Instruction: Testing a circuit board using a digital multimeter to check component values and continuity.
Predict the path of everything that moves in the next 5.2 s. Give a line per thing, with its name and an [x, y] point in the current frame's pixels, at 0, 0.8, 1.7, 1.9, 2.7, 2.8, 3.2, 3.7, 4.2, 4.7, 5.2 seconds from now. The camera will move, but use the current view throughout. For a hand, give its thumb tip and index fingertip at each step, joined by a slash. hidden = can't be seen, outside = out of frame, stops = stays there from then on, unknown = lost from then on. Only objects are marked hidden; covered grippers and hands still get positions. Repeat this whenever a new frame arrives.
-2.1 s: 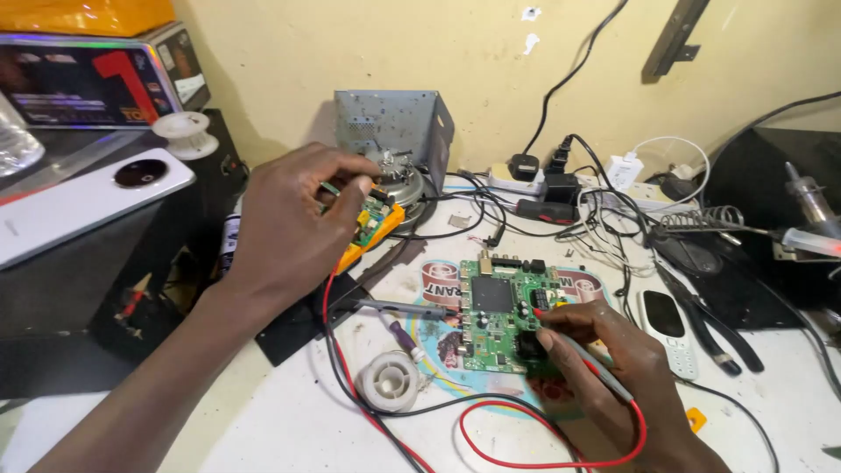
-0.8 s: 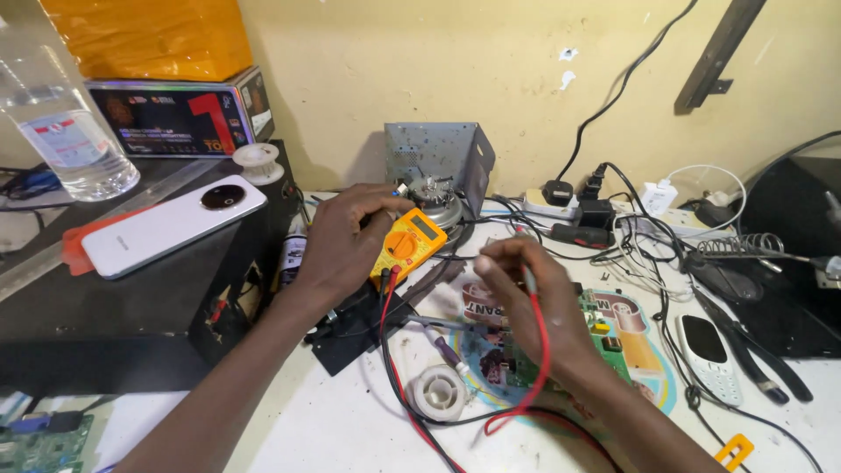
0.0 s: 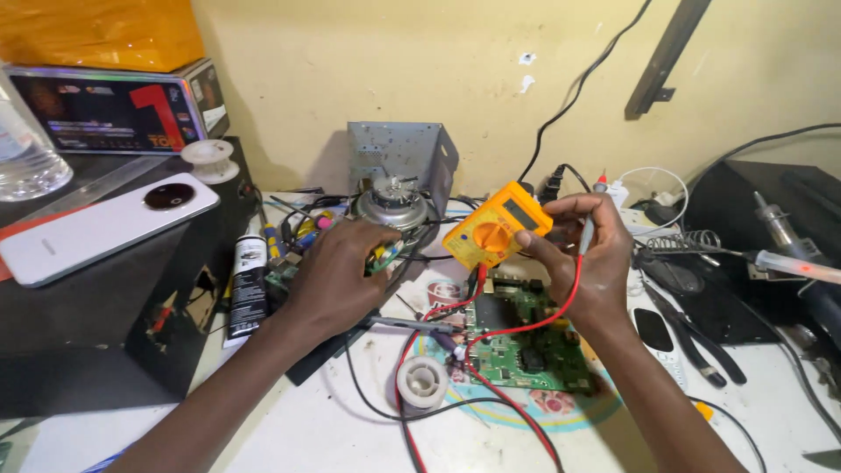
yellow digital multimeter: [497, 230] [486, 235] [383, 182] [373, 182] [308, 129] [365, 130] [450, 231] [435, 244] stops
grey test probe with red lead: [589, 226] [590, 229] [459, 286] [448, 286] [621, 292] [636, 298] [635, 300] [621, 303] [635, 285] [524, 332] [526, 367]
left hand: [388, 268]/[399, 234] [483, 267]/[481, 242] [393, 202]/[384, 190] [381, 201]/[378, 191] [253, 147]/[253, 167] [345, 164]/[352, 153] [455, 251]/[440, 230] [439, 263]/[434, 241] [449, 274]/[448, 243] [441, 274]/[447, 243] [438, 272]/[445, 244]
right hand: [520, 229]/[555, 208] [517, 232]/[549, 204] [430, 306]/[430, 290] [421, 309]/[418, 296] [564, 305]/[591, 298] [584, 307]/[605, 303] [579, 309]/[593, 301] [584, 317]/[585, 307] [611, 268]/[595, 262] [496, 318]/[491, 306] [502, 358]/[500, 359]

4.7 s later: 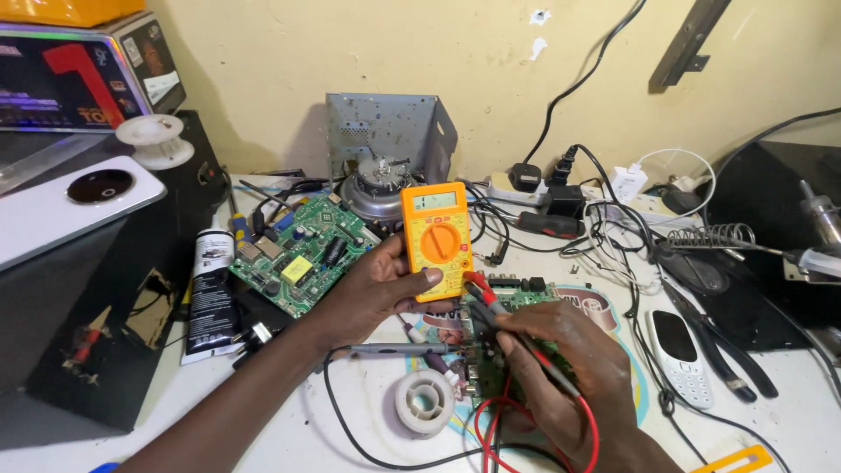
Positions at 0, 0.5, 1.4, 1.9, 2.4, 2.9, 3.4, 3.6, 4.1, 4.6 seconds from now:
yellow digital multimeter: [438, 242] [437, 239] [435, 239] [432, 234] [428, 233] [425, 234] [425, 236] [426, 236] [427, 229] [413, 245]
grey test probe with red lead: [539, 357] [538, 393] [538, 406] [544, 403] [541, 373] [560, 374] [556, 371] [554, 374] [551, 357] [573, 355]
left hand: [436, 277]/[443, 237] [433, 274]/[441, 239] [433, 272]/[437, 230] [433, 266]/[435, 231] [427, 265]/[428, 227] [425, 264]/[425, 225] [426, 266]/[428, 226] [427, 266]/[428, 227] [426, 259]/[435, 225] [449, 280]/[436, 241]
right hand: [505, 339]/[499, 323] [509, 382]/[507, 382] [506, 389]/[526, 402] [509, 386]/[533, 403] [506, 365]/[525, 371] [521, 373]/[514, 375] [514, 368]/[511, 381] [515, 372]/[510, 379] [506, 350]/[497, 341] [540, 358]/[521, 314]

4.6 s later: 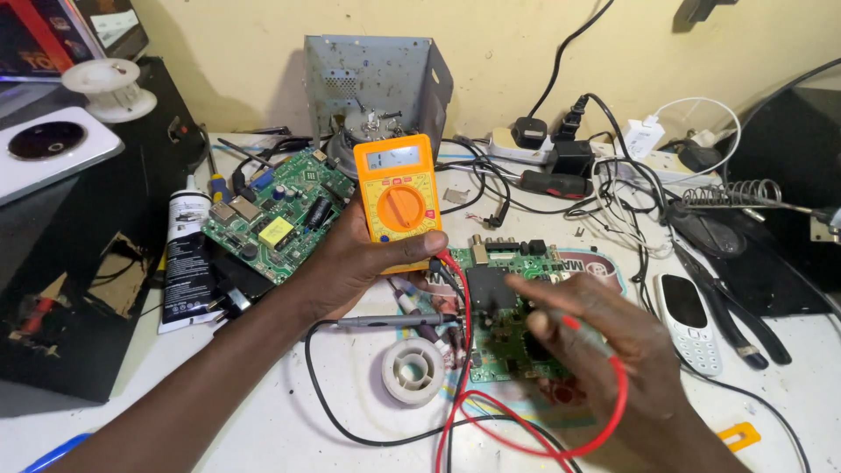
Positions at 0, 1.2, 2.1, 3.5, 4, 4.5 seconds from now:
yellow digital multimeter: [399, 205] [422, 217] [413, 220] [419, 225] stops
grey test probe with red lead: [572, 325] [508, 285] [583, 323] [591, 361] [587, 359] [586, 351]
left hand: [439, 244]/[426, 201] [439, 246]/[445, 212] [413, 265]/[423, 228] [423, 265]/[431, 220] stops
right hand: [535, 327]/[515, 280] [464, 277]/[455, 256] [544, 363]/[526, 305] [538, 347]/[560, 358] [528, 349]/[557, 362] [536, 343]/[553, 351]

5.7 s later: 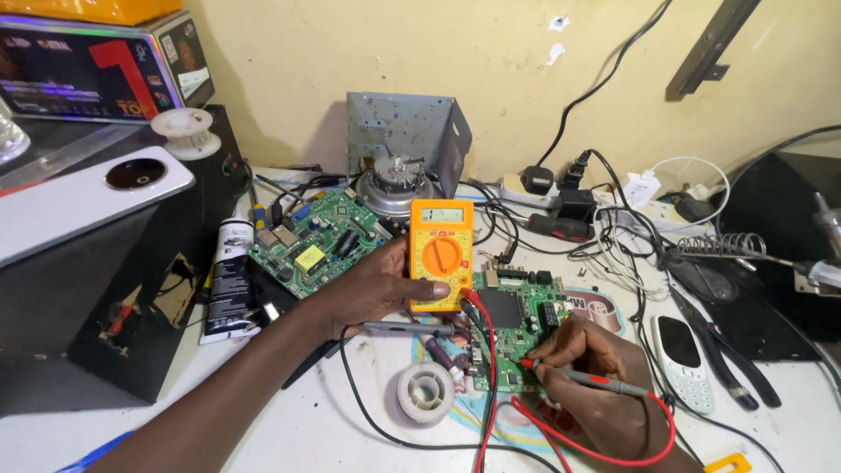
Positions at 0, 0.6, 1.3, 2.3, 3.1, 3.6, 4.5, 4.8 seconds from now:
grey test probe with red lead: [587, 378] [587, 380] [588, 379] [588, 368] [587, 325] [602, 330] [677, 283] [658, 286]
right hand: [548, 375]/[558, 380] [539, 370]/[554, 376] [540, 373]/[558, 379] [537, 365]/[550, 368] [553, 326]/[552, 339] [574, 342]/[571, 325] [745, 297]/[681, 280] [694, 307]/[676, 282]

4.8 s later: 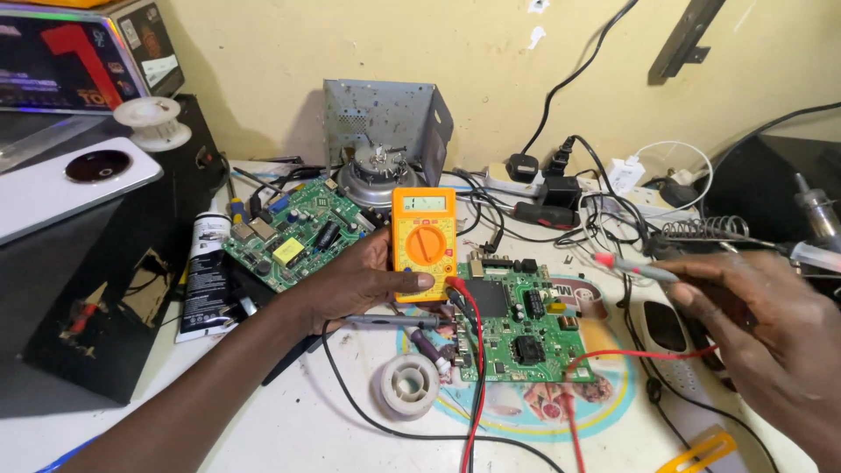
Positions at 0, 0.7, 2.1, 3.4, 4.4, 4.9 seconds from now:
grey test probe with red lead: [644, 269] [624, 297] [572, 316] [567, 316] stops
right hand: [680, 289]/[663, 265] [621, 306]/[653, 267] [537, 313]/[549, 335] [533, 315]/[544, 337] stops

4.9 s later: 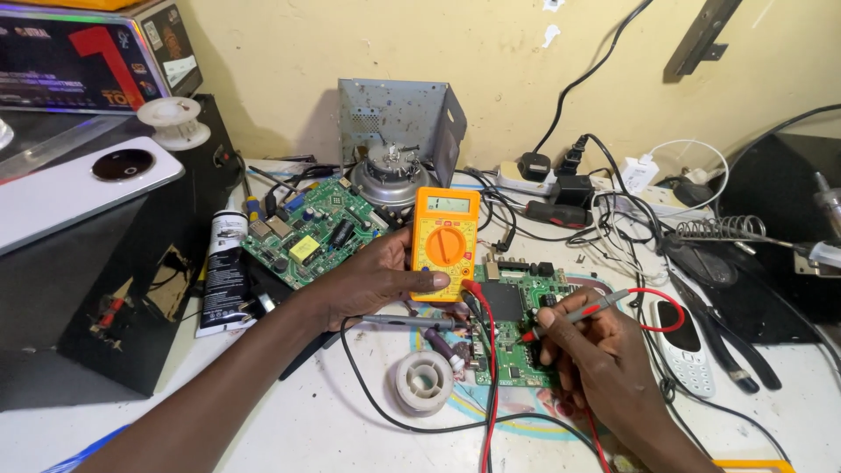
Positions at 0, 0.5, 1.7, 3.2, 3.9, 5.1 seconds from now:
right hand: [544, 311]/[557, 330] [544, 310]/[556, 329] [544, 311]/[555, 327] [541, 310]/[551, 340] [538, 311]/[542, 344] [538, 310]/[549, 342]

